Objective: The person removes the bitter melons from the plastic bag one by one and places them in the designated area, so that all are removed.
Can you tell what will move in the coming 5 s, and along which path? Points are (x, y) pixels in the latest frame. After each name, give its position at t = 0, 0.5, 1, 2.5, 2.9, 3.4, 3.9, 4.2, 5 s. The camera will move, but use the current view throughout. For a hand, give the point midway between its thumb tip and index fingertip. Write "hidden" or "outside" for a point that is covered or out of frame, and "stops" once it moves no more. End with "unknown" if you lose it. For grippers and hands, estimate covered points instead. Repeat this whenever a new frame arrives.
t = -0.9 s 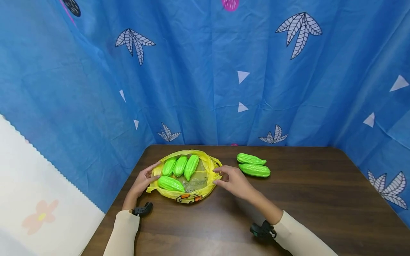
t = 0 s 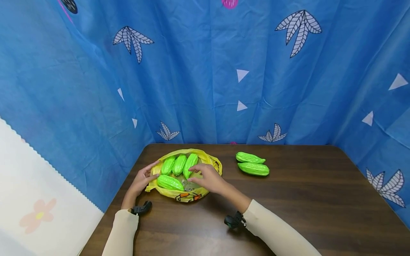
green bitter melon: (170, 183) (170, 183) (170, 183) (170, 184) (171, 182) (173, 179) (177, 180) (179, 183) (187, 187)
right hand: (187, 177) (178, 178) (175, 181) (173, 187) (173, 185) (176, 181) (180, 183) (183, 185) (191, 189)

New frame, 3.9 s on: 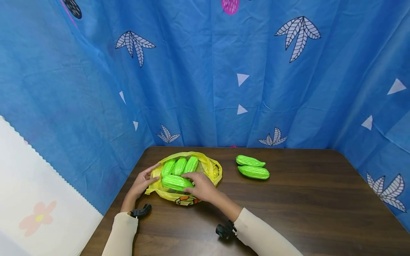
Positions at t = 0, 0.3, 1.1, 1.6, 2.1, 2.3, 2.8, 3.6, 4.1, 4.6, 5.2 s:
green bitter melon: (177, 183) (179, 185) (187, 190) (197, 190) (205, 189) (210, 189) (220, 188) (235, 186) (244, 183) (249, 182) (253, 182)
right hand: (180, 185) (183, 187) (191, 192) (200, 192) (210, 192) (214, 192) (226, 191) (242, 189) (250, 186) (256, 185) (259, 184)

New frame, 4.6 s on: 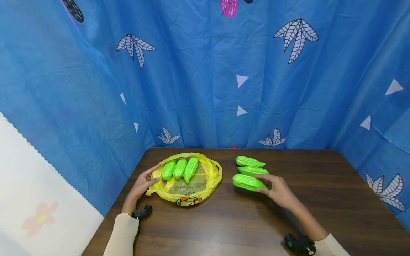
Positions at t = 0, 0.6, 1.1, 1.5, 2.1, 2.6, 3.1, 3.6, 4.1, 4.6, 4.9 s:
green bitter melon: (249, 183) (253, 183) (254, 184) stops
right hand: (256, 185) (259, 184) (261, 185) (262, 184) (264, 185) (264, 184) (265, 183) (267, 181) (266, 178) (257, 179) (252, 182)

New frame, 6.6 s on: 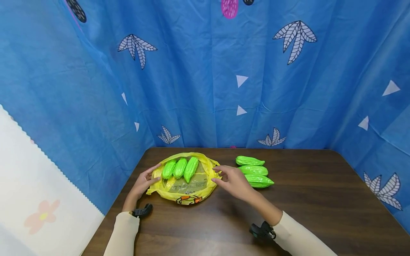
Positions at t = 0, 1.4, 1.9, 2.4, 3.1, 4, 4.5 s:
right hand: (211, 177) (195, 169) (193, 168) (191, 166) (186, 167) stops

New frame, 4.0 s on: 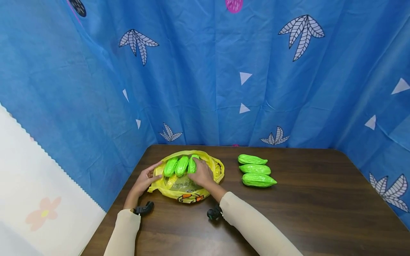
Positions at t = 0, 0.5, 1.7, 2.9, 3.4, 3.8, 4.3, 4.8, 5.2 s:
green bitter melon: (193, 165) (193, 165) (202, 164) (209, 168) (216, 173) (223, 177) (234, 184) (244, 185) (249, 188)
right hand: (189, 167) (190, 167) (200, 163) (209, 169) (219, 173) (228, 178) (240, 185) (252, 187) (257, 189)

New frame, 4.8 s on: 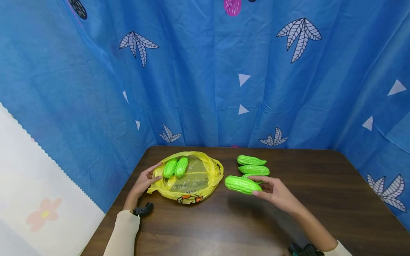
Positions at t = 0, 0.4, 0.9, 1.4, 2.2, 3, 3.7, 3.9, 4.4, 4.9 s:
green bitter melon: (243, 186) (248, 189) (254, 190) (256, 194) (258, 194) stops
right hand: (251, 187) (256, 189) (262, 190) (264, 193) (266, 193) (267, 193) stops

